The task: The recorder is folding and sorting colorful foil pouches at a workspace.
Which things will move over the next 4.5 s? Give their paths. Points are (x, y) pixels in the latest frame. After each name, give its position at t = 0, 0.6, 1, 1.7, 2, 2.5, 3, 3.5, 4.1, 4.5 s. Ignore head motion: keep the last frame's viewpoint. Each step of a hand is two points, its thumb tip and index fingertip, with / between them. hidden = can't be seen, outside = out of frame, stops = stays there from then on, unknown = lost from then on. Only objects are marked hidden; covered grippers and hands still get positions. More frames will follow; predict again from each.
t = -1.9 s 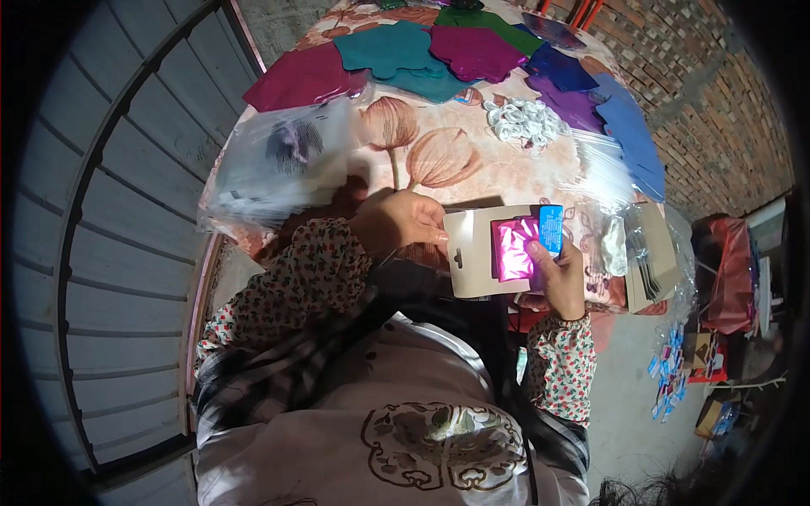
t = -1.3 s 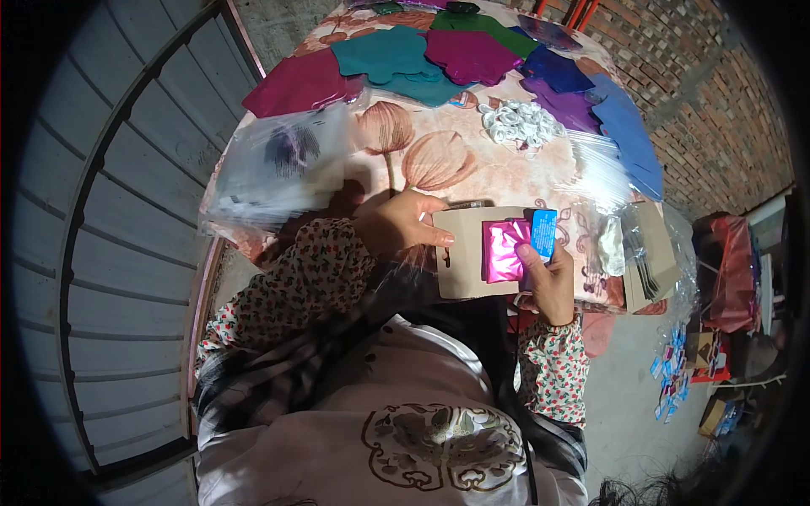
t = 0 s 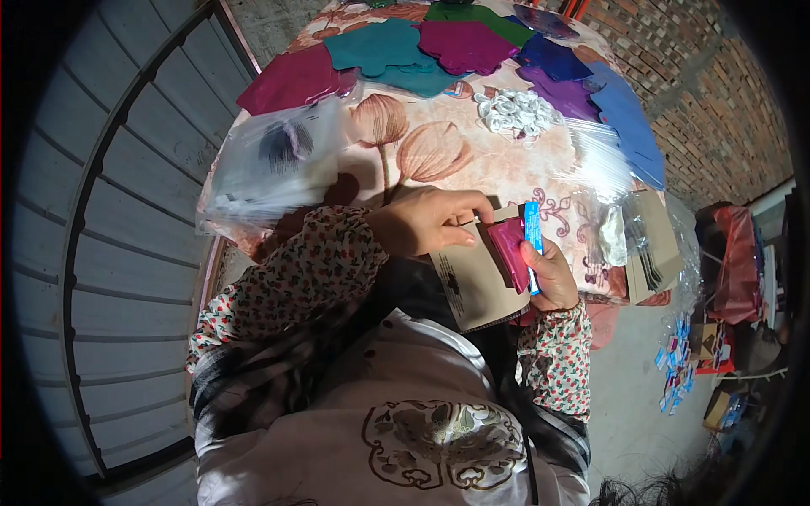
tan backing card with pink foil pouch and blue label: (491, 263) (490, 263) (492, 263) (489, 255) (487, 255) (470, 257) (474, 247) (522, 189) (479, 179) (475, 167)
clear plastic bag: (433, 286) (436, 285) (441, 289) hidden hidden hidden hidden (459, 146) (446, 123) (446, 105)
left hand: (463, 247)/(481, 226) (466, 252)/(472, 244) (456, 261)/(460, 249) (469, 276)/(472, 269) (472, 274)/(471, 270) (468, 258)/(481, 220) (481, 258)/(505, 195) (476, 239)/(478, 213) (477, 191)/(469, 167) (485, 206)/(485, 187)
right hand: (527, 242)/(507, 234) (521, 248)/(502, 239) (513, 248)/(505, 240) (505, 243)/(507, 236) (503, 243)/(509, 233) (485, 248)/(488, 245) (492, 240)/(491, 236) (551, 204)/(545, 211) (510, 202)/(502, 199) (507, 190)/(498, 179)

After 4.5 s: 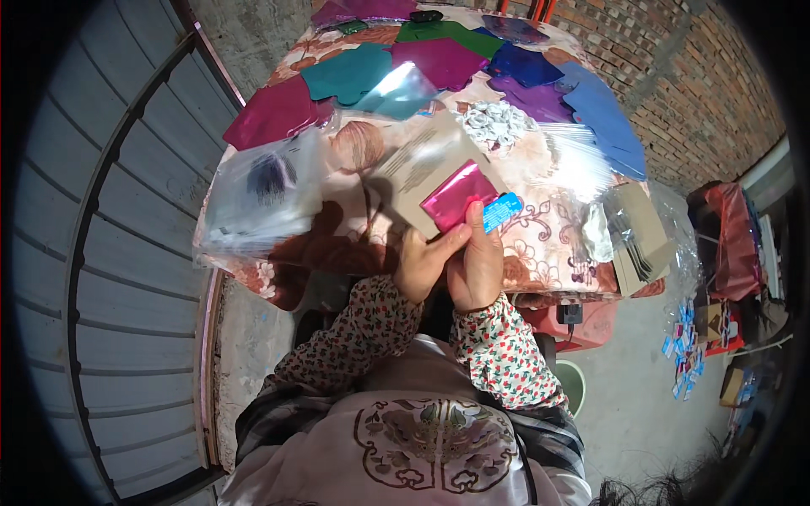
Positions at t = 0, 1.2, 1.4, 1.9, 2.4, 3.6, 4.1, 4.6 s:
tan backing card with pink foil pouch and blue label: (449, 183) (422, 192) (428, 192) (433, 195) (426, 189) (437, 189) (446, 185) (444, 182)
clear plastic bag: (415, 126) (410, 136) (422, 142) (436, 148) (426, 141) (436, 146) (445, 144) (442, 139)
left hand: (462, 220)/(461, 201) (420, 225)/(421, 213) (419, 221)/(422, 208) (415, 219)/(421, 216) (407, 206)/(406, 208) (416, 215)/(416, 236) (418, 219)/(423, 233) (422, 219)/(425, 232)
right hand: (482, 202)/(472, 192) (467, 212)/(464, 209) (459, 221)/(459, 225) (463, 223)/(470, 236) (446, 235)/(454, 250) (468, 231)/(468, 250) (476, 226)/(471, 243) (477, 229)/(471, 246)

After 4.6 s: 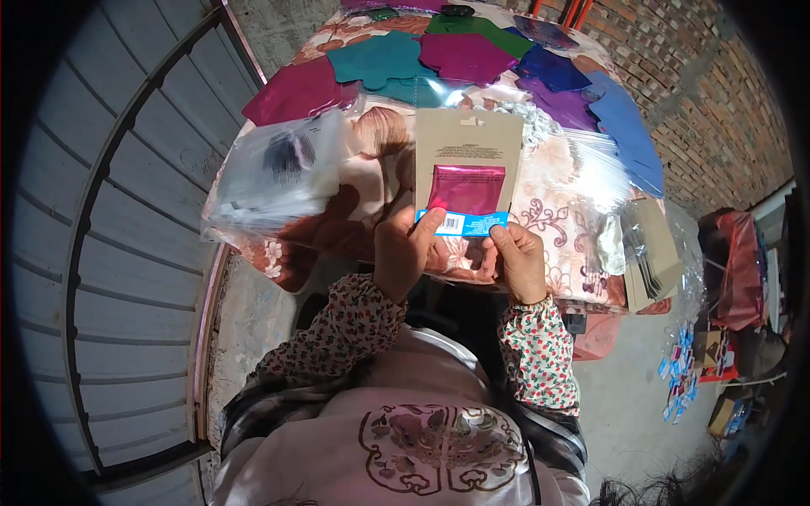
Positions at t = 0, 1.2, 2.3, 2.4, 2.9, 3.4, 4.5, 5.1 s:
tan backing card with pink foil pouch and blue label: (467, 177) (457, 151) (466, 153) (462, 157) (441, 159) (431, 152) (436, 159) (446, 175)
clear plastic bag: (468, 134) (462, 121) (474, 123) (471, 127) (434, 129) (417, 122) (421, 134) (435, 147)
left hand: (441, 213)/(443, 226) (452, 199)/(460, 198) (430, 190)/(442, 189) (425, 188)/(437, 188) (436, 201)/(442, 206) (427, 194)/(438, 199) (438, 202)/(449, 204) (446, 216)/(460, 219)
right hand: (495, 228)/(486, 245) (475, 218)/(469, 236) (479, 216)/(470, 229) (482, 216)/(472, 228) (505, 204)/(494, 211) (569, 198)/(562, 183) (498, 202)/(506, 200) (509, 203)/(495, 196)

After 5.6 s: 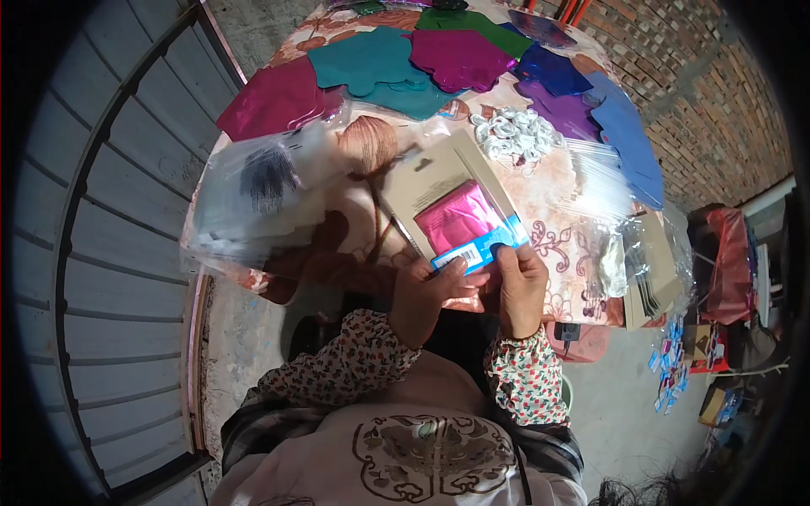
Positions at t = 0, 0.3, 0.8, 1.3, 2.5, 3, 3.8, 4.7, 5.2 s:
tan backing card with pink foil pouch and blue label: (452, 206) (451, 203) (451, 223) (442, 225) (441, 203) (442, 210) (479, 238) (481, 253) (485, 255)
clear plastic bag: (437, 173) (432, 167) (431, 192) (422, 193) (427, 175) (420, 182) (451, 221) (454, 246) (460, 248)
left hand: (459, 258)/(470, 258) (464, 258)/(475, 251) (448, 223)/(454, 207) (435, 222)/(448, 220) (448, 234)/(458, 245) (450, 239)/(458, 249) (427, 198)/(433, 202) (433, 229)/(440, 233) (437, 238)/(442, 242)
right hand: (508, 247)/(502, 242) (498, 249)/(495, 248) (488, 253)/(484, 257) (478, 255)/(476, 260) (471, 257)/(465, 260) (479, 259)/(472, 265) (508, 266)/(503, 259) (513, 270)/(507, 274) (518, 271)/(511, 275)

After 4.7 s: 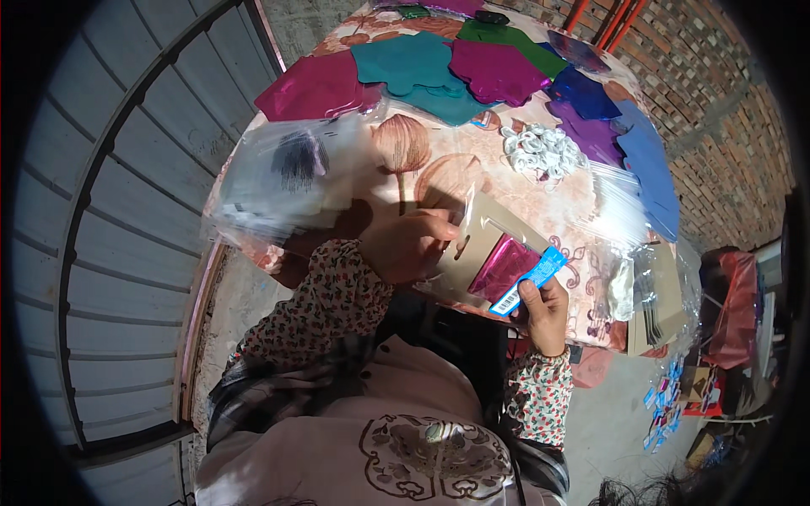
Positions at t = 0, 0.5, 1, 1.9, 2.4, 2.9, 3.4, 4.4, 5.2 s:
tan backing card with pink foil pouch and blue label: (497, 259) (501, 261) (503, 253) (494, 265) (498, 265) (506, 263) (509, 262) (512, 259) (492, 234)
clear plastic bag: (472, 248) (478, 250) (481, 239) (474, 256) (479, 257) (487, 255) (491, 255) (500, 253) (486, 221)
left hand: (455, 228)/(461, 232) (458, 236)/(462, 241) (452, 239)/(455, 232) (454, 235)/(452, 242) (458, 230)/(469, 231) (478, 222)/(485, 225) (466, 225)/(481, 214) (461, 223)/(478, 209) (493, 247)/(498, 254)
right hand: (526, 280)/(519, 283) (531, 281)/(523, 285) (532, 274)/(526, 273) (524, 286)/(519, 284) (527, 284)/(522, 286) (532, 284)/(526, 288) (537, 282)/(528, 285) (538, 284)/(532, 286) (514, 270)/(506, 274)

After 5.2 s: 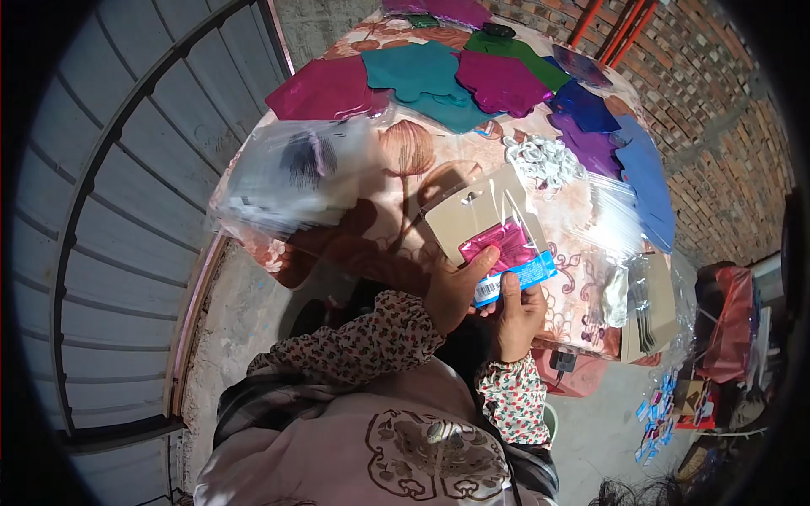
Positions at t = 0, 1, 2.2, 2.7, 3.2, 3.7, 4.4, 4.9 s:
tan backing card with pink foil pouch and blue label: (491, 238) (486, 254) (488, 220) (482, 211) (489, 223) (493, 218) (504, 320) (485, 272)
clear plastic bag: (486, 225) (478, 244) (484, 209) (479, 207) (487, 220) (493, 220) (501, 324) (482, 285)
left hand: (492, 250)/(497, 258) (462, 197)/(462, 209) (494, 252)/(498, 253) (484, 237)/(489, 241) (482, 233)/(486, 244) (494, 257)/(493, 266) (479, 350)/(483, 346) (448, 300)/(444, 265)
right hand: (511, 274)/(503, 278) (508, 288)/(508, 287) (507, 273)/(504, 270) (501, 269)/(497, 267) (495, 273)/(494, 274) (499, 272)/(498, 276) (524, 274)/(536, 271) (476, 223)/(490, 224)

